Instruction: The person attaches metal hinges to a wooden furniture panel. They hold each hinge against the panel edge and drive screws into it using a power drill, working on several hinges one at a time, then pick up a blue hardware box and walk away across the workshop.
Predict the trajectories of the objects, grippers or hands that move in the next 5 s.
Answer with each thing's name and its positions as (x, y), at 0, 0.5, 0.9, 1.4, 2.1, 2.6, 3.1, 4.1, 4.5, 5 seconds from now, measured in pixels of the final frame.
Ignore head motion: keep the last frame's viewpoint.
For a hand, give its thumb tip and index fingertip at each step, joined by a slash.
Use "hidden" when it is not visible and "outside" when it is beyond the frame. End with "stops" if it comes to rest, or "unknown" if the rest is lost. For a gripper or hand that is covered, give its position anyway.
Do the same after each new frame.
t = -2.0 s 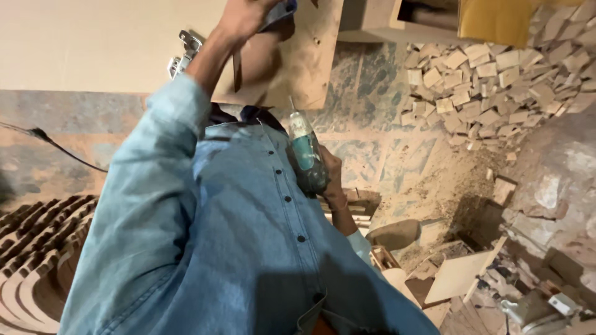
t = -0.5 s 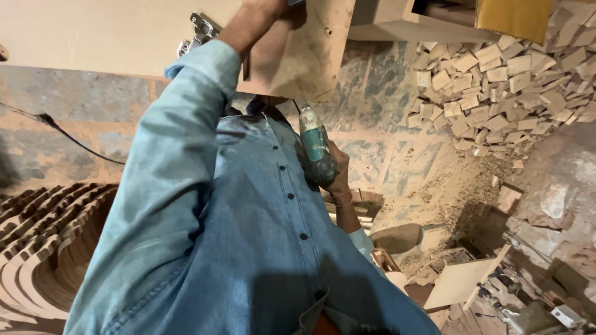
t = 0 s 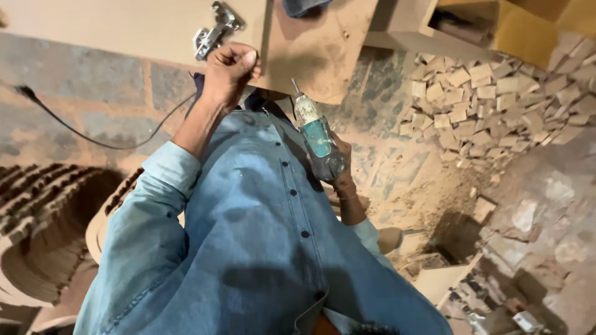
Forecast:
teal corded power drill: (317, 136) (305, 123) (293, 91) (290, 88) (290, 107) (289, 108) (275, 108) (271, 102) (268, 99) (274, 103)
metal cabinet hinge: (215, 30) (215, 30) (215, 30) (215, 30) (225, 19) (198, 75) (216, 64) (223, 65) stops
small screw: hidden hidden hidden hidden (242, 49) (241, 49) (227, 51) (224, 47) (223, 47) (232, 56)
left hand: (254, 54)/(254, 55) (228, 67)/(231, 66) (208, 48)/(213, 60) (223, 35)/(234, 46) (224, 49)/(205, 21) (218, 89)/(199, 82) (220, 69)/(225, 75) (227, 75)/(219, 79) stops
right hand: (308, 151)/(315, 135) (297, 141)/(298, 130) (290, 117)/(297, 110) (286, 113)/(294, 109) (282, 130)/(281, 121) (282, 132)/(281, 126) (271, 129)/(273, 120) (267, 124)/(270, 103) (265, 122)/(269, 99) (276, 131)/(281, 98)

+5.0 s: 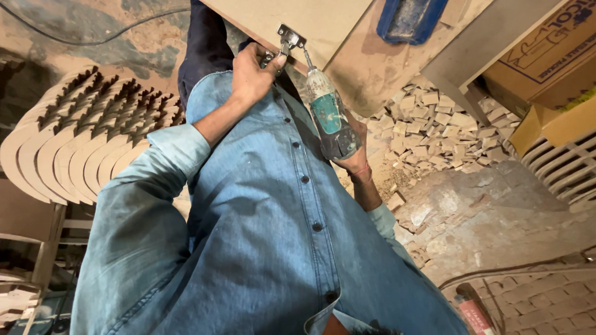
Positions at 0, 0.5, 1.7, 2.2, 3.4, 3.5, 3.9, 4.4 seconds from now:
teal corded power drill: (327, 112) (328, 111) (329, 109) (328, 107) (331, 94) (330, 94) (327, 94) (330, 87)
right hand: (319, 137)/(334, 110) (319, 133)/(334, 107) (319, 132)/(336, 107) (322, 133)/(342, 107) (331, 123)/(347, 89) (330, 125)/(343, 93) (330, 125)/(347, 85) (329, 119)/(346, 76)

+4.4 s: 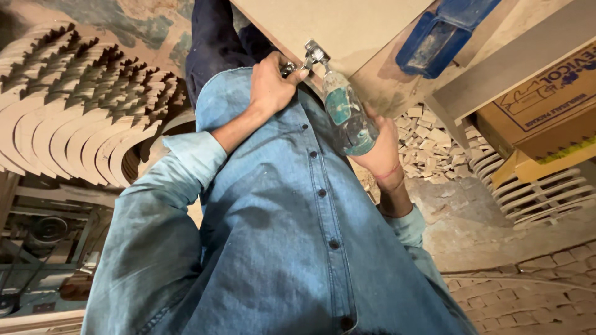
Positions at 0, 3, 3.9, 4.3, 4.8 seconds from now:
teal corded power drill: (346, 111) (354, 179) (349, 163) (337, 155) (324, 146)
small screw: hidden hidden hidden (305, 83) (284, 76)
left hand: (305, 73)/(289, 69) (435, 37)/(449, 17) (363, 73)/(362, 60) (297, 83)/(302, 79) (272, 74)/(278, 70)
right hand: (340, 141)/(363, 103) (345, 184)/(353, 176) (335, 177)/(342, 172) (321, 173)/(328, 165) (307, 166)/(312, 157)

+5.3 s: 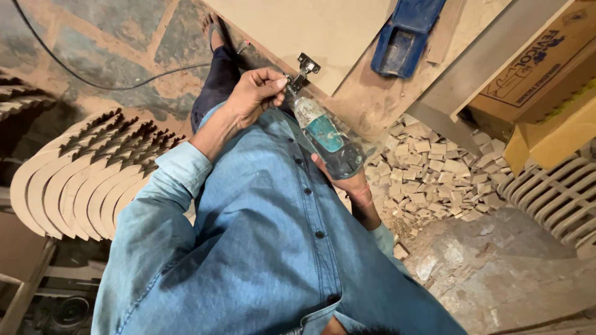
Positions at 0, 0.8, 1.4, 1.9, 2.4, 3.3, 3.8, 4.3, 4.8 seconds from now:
teal corded power drill: (325, 134) (336, 119) (328, 105) (331, 96) (323, 76) (318, 70) (337, 120) (374, 186) (349, 235)
left hand: (281, 81)/(283, 81) (305, 75)/(308, 79) (304, 68)/(313, 70) (303, 65)/(308, 74) (351, 112)/(356, 86) (340, 100)/(343, 79) (321, 137)/(340, 101) (321, 166)/(327, 160) (294, 156)/(295, 151)
right hand: (313, 156)/(317, 145) (321, 141)/(327, 139) (315, 126)/(320, 123) (324, 118)/(327, 115) (333, 123)/(337, 104) (326, 109)/(332, 97) (326, 142)/(336, 125) (356, 193)/(363, 193) (331, 228)/(341, 229)

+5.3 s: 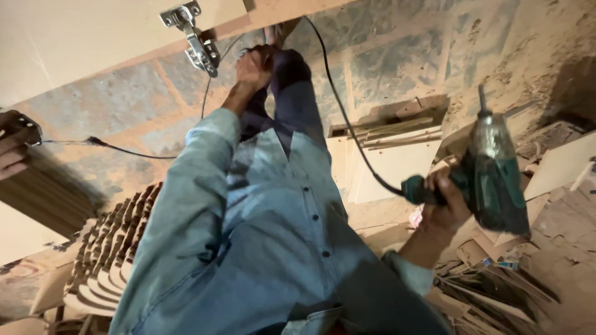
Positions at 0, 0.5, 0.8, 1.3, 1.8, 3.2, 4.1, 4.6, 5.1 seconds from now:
teal corded power drill: (492, 177) (549, 189) (513, 167) (455, 144) (444, 142) (298, 49) (294, 79) (258, 118) (201, 75)
left hand: (278, 54)/(275, 50) (276, 49)/(265, 36) (279, 61)/(272, 50) (263, 76)/(263, 69) (270, 70)/(266, 62) (313, 64)/(310, 65) (307, 91)/(312, 84) (279, 124)/(282, 101) (217, 110)/(201, 82)
right hand: (446, 181)/(454, 164) (512, 174)/(526, 162) (472, 160)/(480, 151) (421, 145)/(430, 132) (411, 142)/(423, 132) (349, 68)/(349, 66) (347, 55)/(343, 52) (306, 138)/(300, 119) (248, 110)/(236, 87)

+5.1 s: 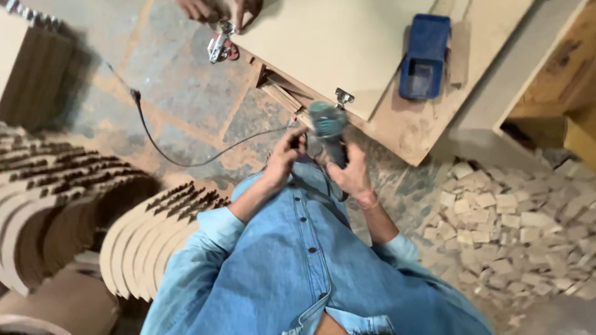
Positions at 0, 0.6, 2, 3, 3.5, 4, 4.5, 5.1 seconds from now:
teal corded power drill: (328, 128) (343, 126) (268, 108) (281, 106) (289, 106) stops
small screw: hidden (276, 73) (251, 62) (270, 49) (274, 45) stops
left hand: (304, 151)/(308, 133) (265, 69)/(267, 76) (248, 61)/(258, 63) (231, 69)/(237, 73) (250, 30)/(263, 51) (234, 75)/(236, 49) (238, 84)/(248, 83) (234, 85)/(242, 86)
right hand: (330, 162)/(334, 148) (324, 141)/(326, 135) (260, 127)/(262, 121) (265, 124)/(269, 116) (274, 121)/(277, 116) (275, 120)/(279, 117) (275, 122)/(278, 117) (277, 124)/(281, 118)

